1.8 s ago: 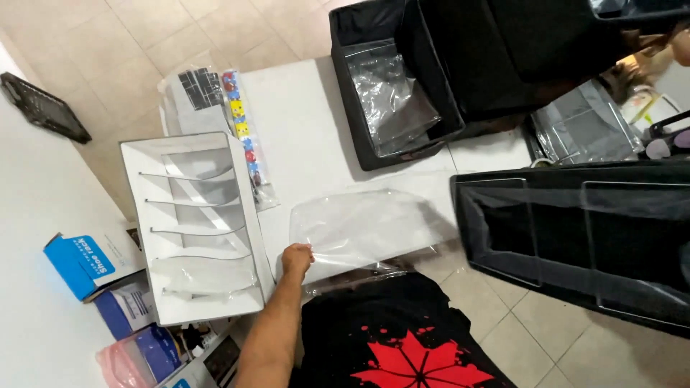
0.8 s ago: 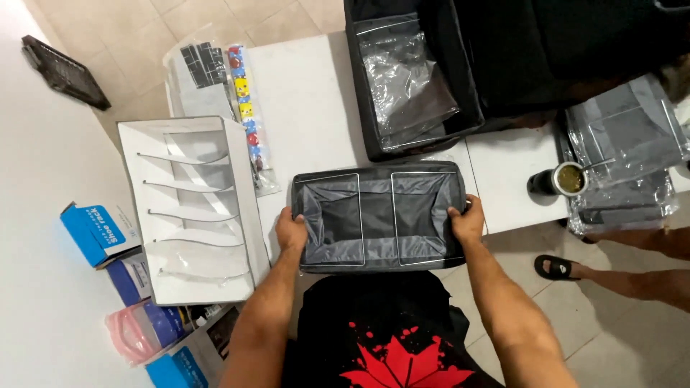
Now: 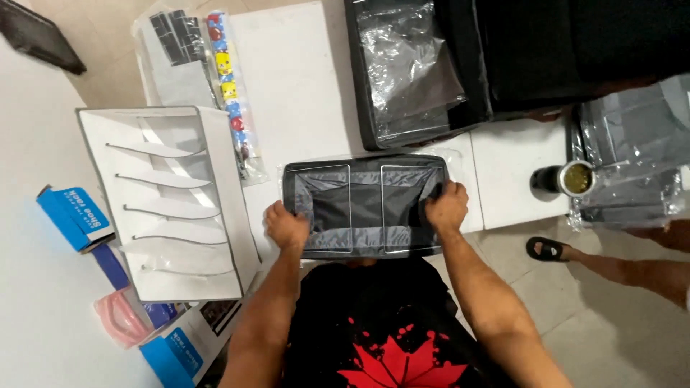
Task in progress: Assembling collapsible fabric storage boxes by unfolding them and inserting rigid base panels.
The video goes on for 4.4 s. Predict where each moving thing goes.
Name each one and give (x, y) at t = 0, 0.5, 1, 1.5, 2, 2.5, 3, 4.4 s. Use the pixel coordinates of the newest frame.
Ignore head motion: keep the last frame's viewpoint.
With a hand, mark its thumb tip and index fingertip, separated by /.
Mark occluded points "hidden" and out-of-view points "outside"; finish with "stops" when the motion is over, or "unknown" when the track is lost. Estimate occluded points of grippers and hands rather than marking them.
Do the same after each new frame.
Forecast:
black fabric storage box: (367, 208) (372, 211) (373, 214) (378, 215) (381, 209) (385, 210) (384, 212) (372, 212)
left hand: (301, 215)/(279, 202) (306, 208)/(301, 208) (298, 213)/(291, 198) (289, 210)/(280, 192) (364, 230)/(363, 215) (337, 227)/(340, 204) (332, 208)/(334, 184) (330, 191)/(333, 177)
right hand: (429, 200)/(447, 183) (446, 209)/(454, 203) (455, 210)/(461, 205) (473, 205)/(473, 199) (472, 202)/(477, 192) (484, 204)/(500, 182) (402, 219)/(401, 210) (428, 213)/(428, 190)

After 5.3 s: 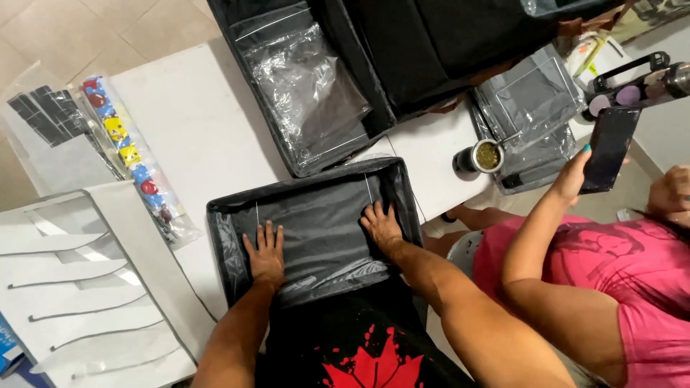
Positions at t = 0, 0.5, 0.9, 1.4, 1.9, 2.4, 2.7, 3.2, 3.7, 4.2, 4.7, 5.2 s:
left hand: (278, 255)/(280, 228) (273, 247)/(265, 208) (262, 236)/(251, 215) (279, 249)/(274, 247) (279, 258)/(274, 256) (272, 258)/(269, 248) (272, 251)/(266, 246) (257, 230)/(257, 209) (261, 236)/(261, 216) (268, 269)/(269, 225) (267, 272)/(267, 226) (284, 263)/(274, 235)
right hand: (374, 230)/(369, 220) (365, 208)/(356, 198) (371, 218)/(365, 185) (357, 217)/(357, 211) (368, 249)/(364, 229) (373, 234)/(370, 225) (372, 229)/(368, 218) (380, 234)/(360, 192) (375, 233)/(368, 199) (373, 239)/(369, 223) (375, 232)/(369, 220) (367, 246)/(371, 231)

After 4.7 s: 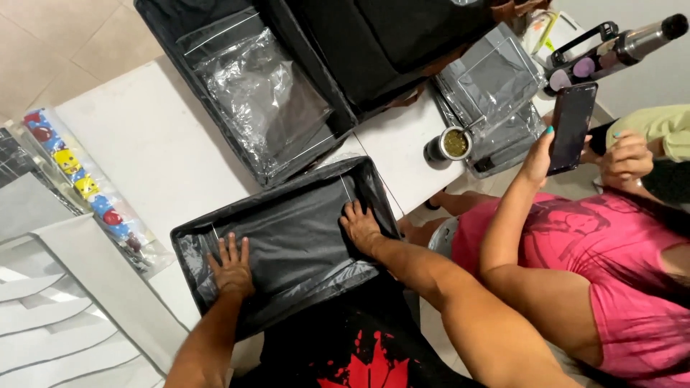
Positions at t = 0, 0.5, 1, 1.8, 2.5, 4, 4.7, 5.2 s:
black fabric storage box: (287, 244) (291, 250) (296, 247) (300, 246) (292, 250) (276, 45) (258, 74) (258, 74)
left hand: (250, 287)/(244, 240) (264, 277)/(249, 249) (302, 254)/(286, 212) (301, 251)/(285, 211) (281, 247)/(273, 226) outside (207, 238)/(186, 236) (235, 287)/(225, 287)
right hand: (355, 231)/(348, 220) (347, 247)/(349, 232) (330, 225)/(327, 223) (366, 257)/(365, 251) (376, 223)/(373, 212) (339, 197)/(334, 176) (369, 183)/(377, 164) (355, 248)/(373, 219)

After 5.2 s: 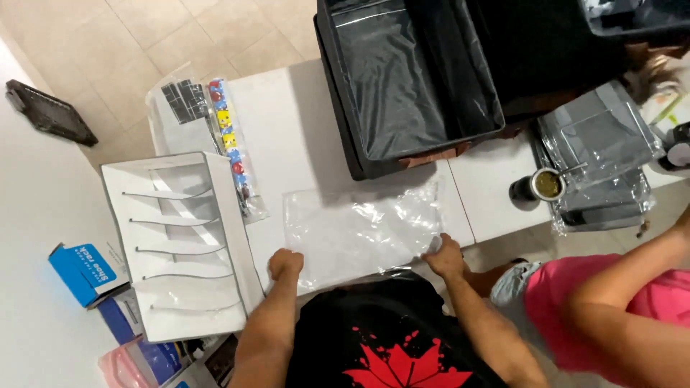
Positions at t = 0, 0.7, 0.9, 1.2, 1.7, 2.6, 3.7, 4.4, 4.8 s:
empty clear plastic bag: (364, 235) (340, 248) (413, 194) (396, 212) (411, 252) (404, 42) (396, 67) stops
left hand: (298, 258)/(290, 256) (148, 289)/(240, 207) (302, 309)/(297, 205) (295, 198)/(307, 191) (278, 172)/(295, 197) (243, 122)/(259, 100) (373, 240)/(384, 236) (439, 232)/(446, 228) (476, 214)/(483, 212)
right hand: (418, 255)/(441, 235) (403, 201)/(408, 196) (465, 176)/(481, 171) (475, 198)/(472, 195) (508, 176)/(499, 180) (426, 108)/(427, 102) (413, 268)/(413, 261) (559, 139)/(559, 141) (597, 111)/(598, 113)

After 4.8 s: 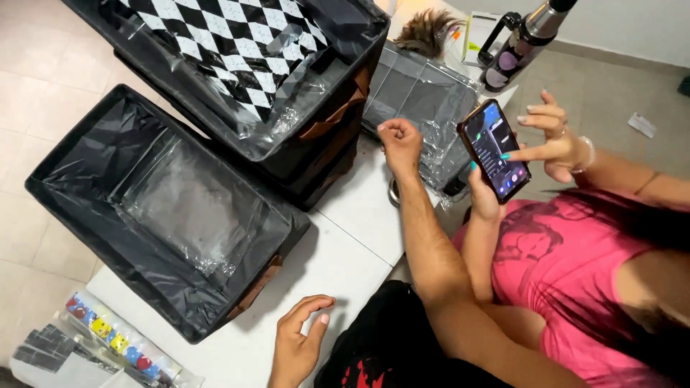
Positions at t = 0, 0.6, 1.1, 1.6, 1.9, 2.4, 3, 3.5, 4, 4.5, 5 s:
folded storage box in plastic wrap: (415, 95) (415, 95) (415, 95) (415, 95) (413, 99) (405, 92) (404, 81) (411, 56) (474, 38) (500, 167) (274, 317)
left hand: (326, 313)/(333, 302) (335, 278)/(342, 270) (338, 272)/(344, 264) (328, 275)/(334, 267) (332, 273)/(338, 264) (341, 273)/(346, 266) (349, 275)/(354, 267) (350, 275)/(356, 267) (339, 301)/(346, 291) outside/(240, 376) outside
right hand: (381, 127)/(382, 129) (394, 112)/(395, 110) (391, 109)/(392, 108) (428, 125)/(457, 114) (442, 132)/(461, 130) (453, 140)/(449, 139) (449, 103)/(446, 105) (454, 70)/(460, 65) (524, 44)/(534, 34) (606, 279)/(688, 247) (434, 363)/(425, 308)

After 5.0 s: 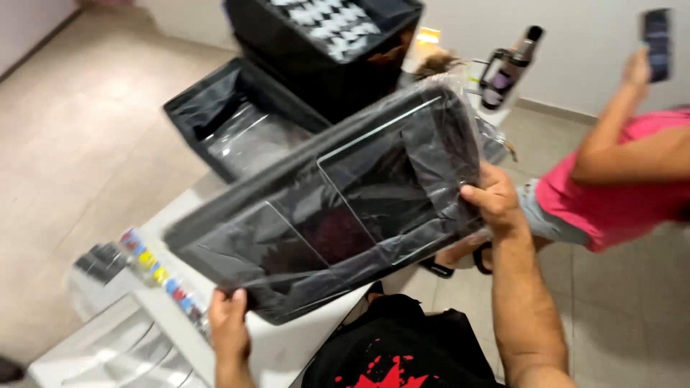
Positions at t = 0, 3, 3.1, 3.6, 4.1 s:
folded storage box in plastic wrap: (329, 205) (309, 245) (312, 252) (303, 256) (289, 258)
right hand: (462, 188)/(454, 163) (275, 265)/(281, 276) (276, 262)/(284, 274) (293, 259)/(302, 263) (310, 240)/(310, 244)

